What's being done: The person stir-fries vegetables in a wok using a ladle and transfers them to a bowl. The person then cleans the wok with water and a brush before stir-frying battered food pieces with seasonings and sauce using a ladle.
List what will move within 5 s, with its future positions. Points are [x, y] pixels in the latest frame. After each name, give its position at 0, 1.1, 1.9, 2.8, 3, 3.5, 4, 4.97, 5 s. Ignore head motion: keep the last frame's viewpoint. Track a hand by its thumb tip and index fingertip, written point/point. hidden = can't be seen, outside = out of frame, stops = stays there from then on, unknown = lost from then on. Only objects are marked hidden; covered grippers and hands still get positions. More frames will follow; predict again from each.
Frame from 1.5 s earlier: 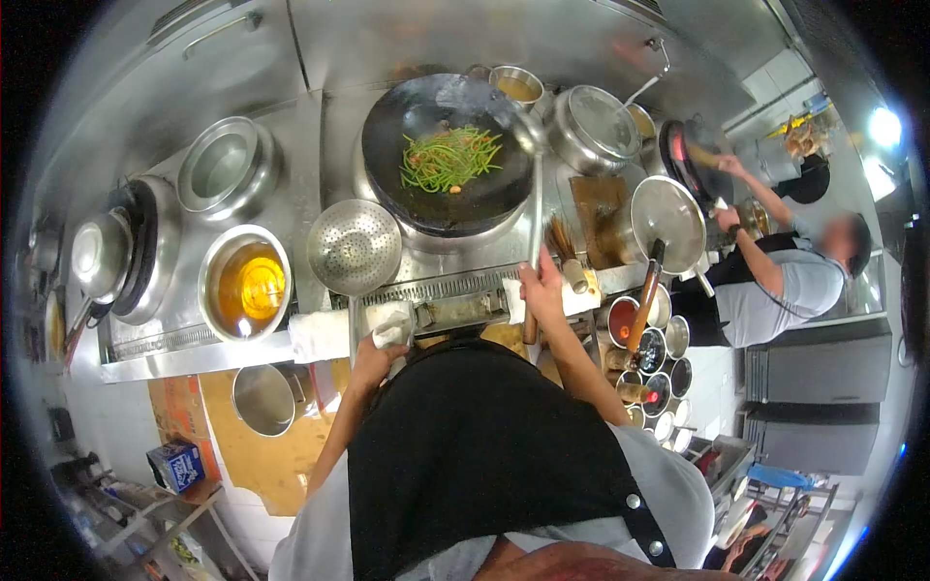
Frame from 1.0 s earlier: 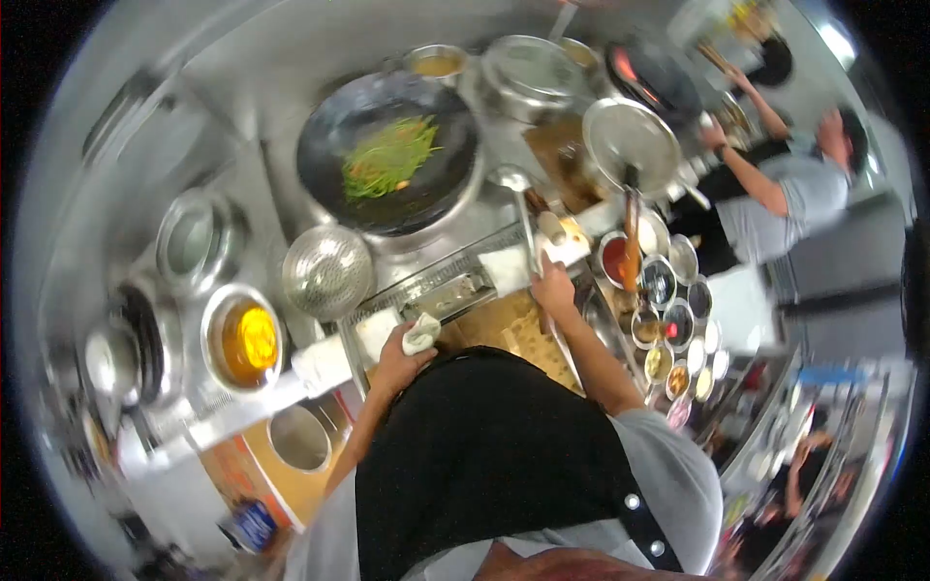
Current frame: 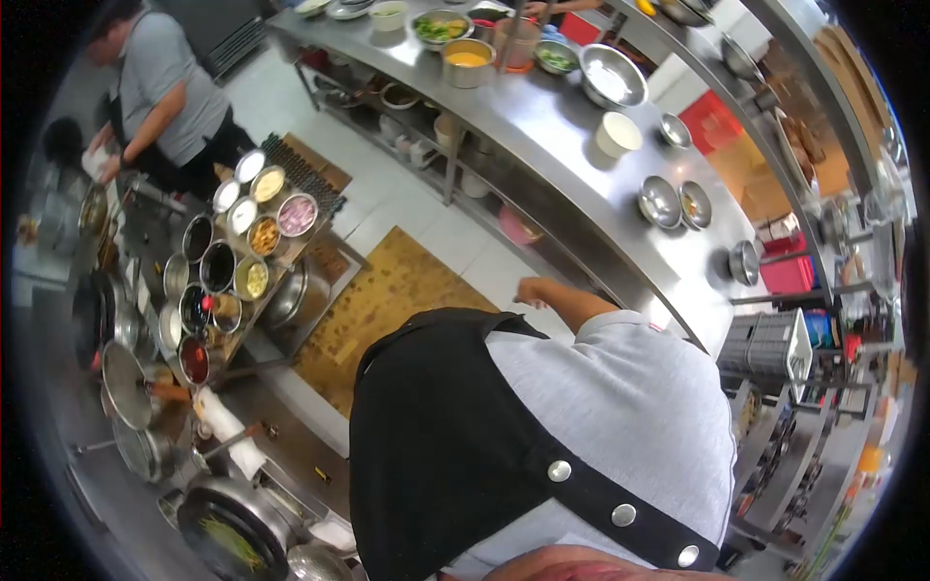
long steel ladle with wooden handle: [218, 450] [218, 450] [159, 411] [204, 293] [206, 295] [186, 294] [121, 428] [221, 527] [218, 529]
crumpled white cloth: hidden hidden hidden hidden hidden [355, 460] [301, 514] [268, 558] [270, 557]
left hand: [360, 435]/[352, 433] [446, 480]/[445, 484] [394, 479]/[397, 483] [402, 440]/[406, 443] [404, 445]/[408, 448] [361, 449]/[361, 453] [296, 507]/[298, 505] [262, 559]/[264, 558] [264, 558]/[266, 557]
right hand: [512, 301]/[525, 304] [260, 395]/[260, 384] [194, 423]/[189, 411] [223, 290]/[230, 288] [226, 290]/[232, 285] [200, 287]/[206, 294] [158, 450]/[151, 445] [224, 515]/[212, 517] [221, 518]/[208, 519]

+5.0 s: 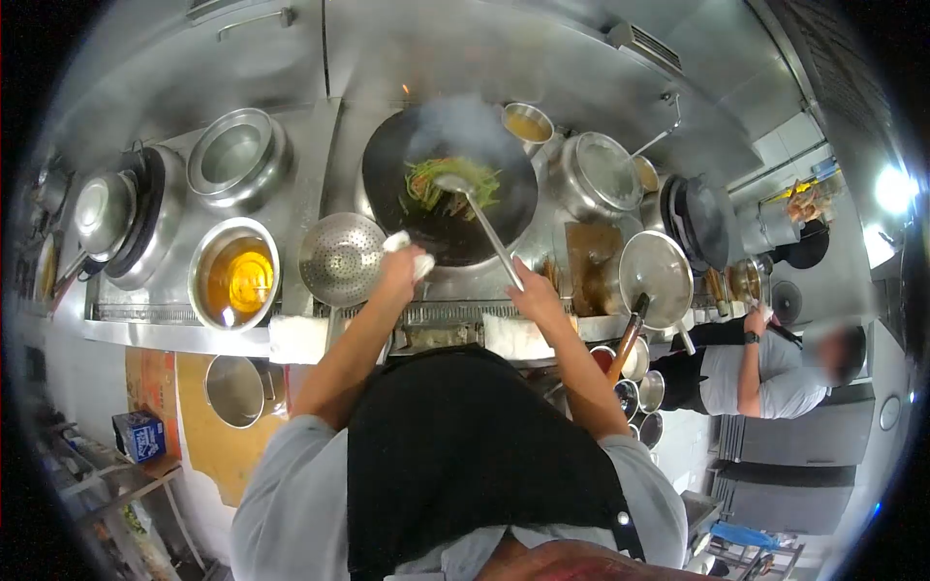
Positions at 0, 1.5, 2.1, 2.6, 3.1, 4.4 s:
long steel ladle with wooden handle: [496, 244] [533, 213] [509, 212] [516, 192] [534, 271] [491, 296]
crumpled white cloth: [411, 254] [410, 251] [366, 332] [360, 313] [413, 257] [419, 267]
green stir-fry vegetables: [450, 184] [455, 194] [458, 178] [455, 179] [448, 202] [445, 222]
left hand: [418, 248]/[415, 246] [417, 241]/[419, 242] [371, 335]/[371, 327] [366, 301]/[371, 299] [404, 233]/[421, 247] [428, 262]/[428, 262]
right hand: [506, 291]/[516, 260] [526, 260]/[541, 227] [503, 244]/[519, 222] [506, 220]/[517, 197] [532, 322]/[543, 288] [512, 346]/[514, 307]

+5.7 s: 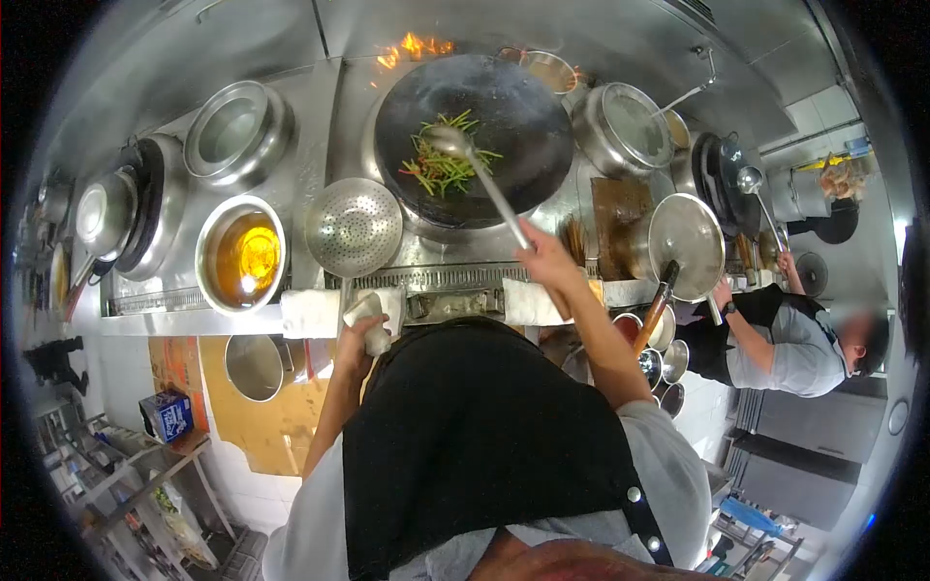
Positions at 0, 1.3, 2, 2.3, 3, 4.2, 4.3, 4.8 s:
large black wok: [474, 141] [474, 141] [474, 141] [472, 144] [466, 149] [466, 149] [459, 169] [461, 161]
long steel ladle with wooden handle: [503, 208] [546, 170] [557, 235] [521, 276] [519, 213] [515, 207] [518, 207] [533, 210]
crumpled white cloth: [369, 321] [356, 314] [406, 259] [431, 216] [423, 245] [416, 236] [400, 276] [408, 268]
green stir-fry vegetables: [448, 154] [464, 143] [473, 162] [472, 155] [470, 138] [460, 132] [468, 124] [482, 118]
left hand: [376, 317]/[382, 314] [365, 314]/[364, 306] [403, 238]/[414, 241] [437, 202]/[440, 205] [430, 240]/[432, 237] [424, 232]/[423, 227] [411, 272]/[412, 267] [421, 264]/[422, 260]
right hand: [516, 250]/[520, 214] [536, 203]/[550, 183] [573, 297]/[577, 260] [540, 332]/[544, 289] [532, 269]/[541, 230] [523, 256]/[534, 216] [522, 263]/[535, 222] [537, 265]/[552, 226]

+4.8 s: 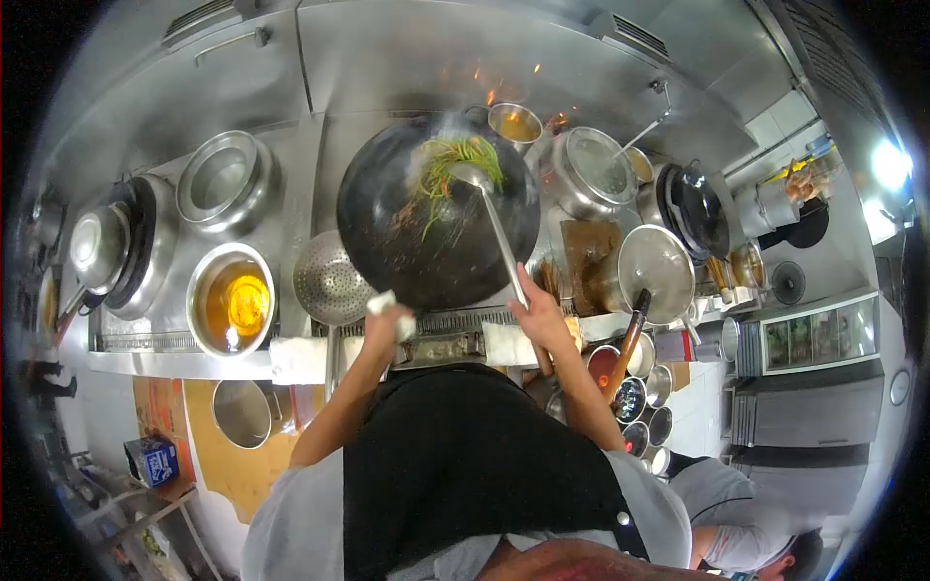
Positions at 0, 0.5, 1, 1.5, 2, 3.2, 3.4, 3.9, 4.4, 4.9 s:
large black wok: [437, 212] [443, 208] [442, 191] [443, 193] [443, 193] [443, 193] [440, 196] [440, 220] [432, 225] [443, 203]
long steel ladle with wooden handle: [506, 253] [508, 240] [470, 259] [472, 237] [513, 205] [533, 269] [502, 309] [489, 302] [491, 280] [498, 257]
crumpled white cloth: [392, 314] [400, 307] [405, 269] [374, 351] [349, 356] [394, 316] [412, 268] [396, 323] [396, 329] [405, 289]
green stir-fry vegetables: [455, 170] [454, 169] [430, 195] [434, 194] [439, 192] [440, 216] [443, 203] [454, 204] [456, 195] [454, 159]
left hand: [404, 310]/[404, 306] [407, 303]/[406, 299] [399, 249]/[412, 262] [383, 357]/[386, 352] [358, 353]/[358, 348] [387, 296]/[404, 304] [413, 249]/[422, 261] [406, 313]/[406, 310] [407, 318]/[406, 314] [411, 283]/[409, 278]
right hand: [512, 303]/[524, 266] [518, 281]/[526, 244] [479, 305]/[490, 268] [475, 268]/[487, 234] [501, 236]/[516, 212] [542, 323]/[551, 288] [524, 365]/[527, 325] [515, 362]/[514, 317] [521, 341]/[522, 293] [504, 319]/[516, 283]

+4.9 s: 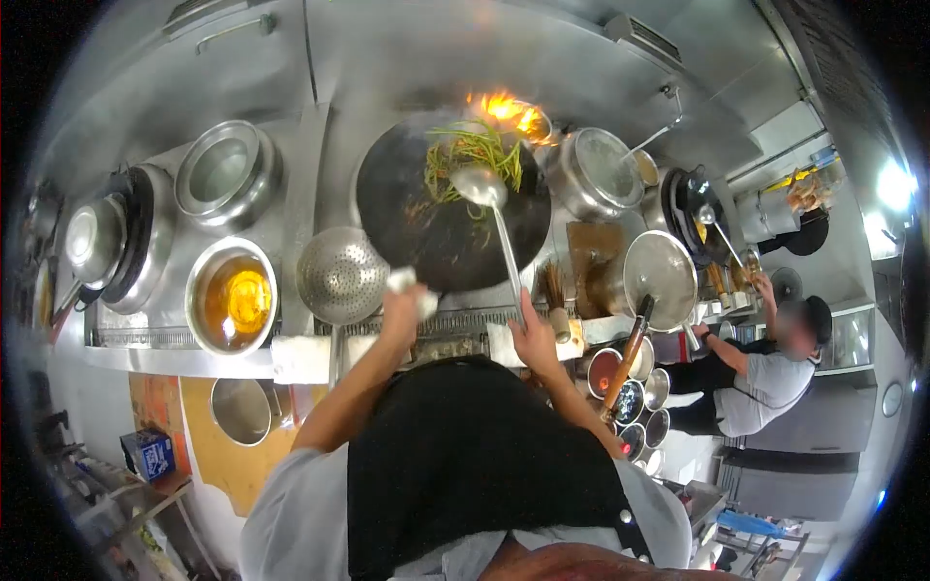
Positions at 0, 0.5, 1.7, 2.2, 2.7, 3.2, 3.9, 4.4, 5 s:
long steel ladle with wooden handle: [509, 261] [492, 238] [504, 267] [529, 222] [519, 218] [480, 258] [534, 214] [488, 264] [509, 315]
crumpled white cloth: [414, 292] [398, 297] [410, 299] [387, 327] [355, 353] [350, 355] [350, 352] [392, 335] [424, 269]
green stir-fry vegetables: [471, 163] [456, 175] [467, 167] [450, 196] [450, 196] [448, 200] [448, 196] [459, 201] [461, 197]
left hand: [420, 286]/[417, 280] [405, 290]/[408, 292] [417, 292]/[412, 286] [391, 314]/[397, 309] [367, 359]/[364, 347] [355, 349]/[356, 345] [358, 345]/[359, 339] [402, 328]/[404, 321] [430, 256]/[430, 257]
right hand: [512, 324]/[526, 289] [500, 291]/[511, 252] [511, 339]/[526, 299] [516, 262]/[535, 235] [511, 250]/[527, 226] [492, 301]/[500, 267] [520, 248]/[539, 229] [527, 312]/[513, 276] [526, 363]/[530, 321]

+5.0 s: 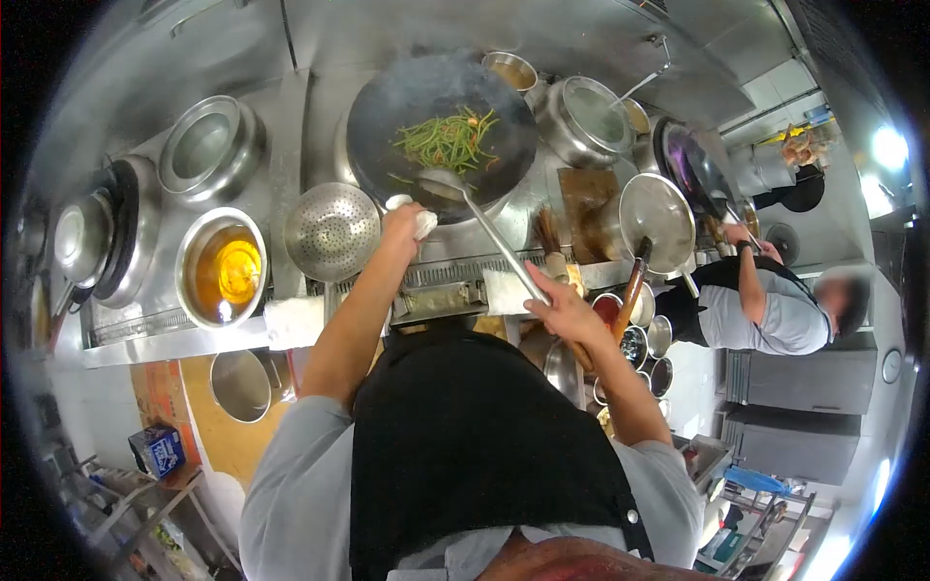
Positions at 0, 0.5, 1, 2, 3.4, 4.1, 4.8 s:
large black wok: [442, 141] [455, 155] [463, 170] [452, 240] outside outside outside
long steel ladle with wooden handle: [504, 253] [502, 259] [519, 250] [531, 345] outside outside outside
crumpled white cloth: [414, 215] [414, 251] [417, 279] [389, 322] outside outside outside
green stir-fry vegetables: [448, 141] [447, 178] [473, 153] [465, 202] outside outside outside
left hand: [419, 201]/[419, 203] [423, 245]/[419, 239] [429, 271]/[427, 267] [400, 317]/[399, 308] outside outside outside
right hand: [525, 301]/[526, 258] [548, 323]/[537, 280] [558, 310]/[550, 264] [512, 405]/[530, 370] outside outside outside

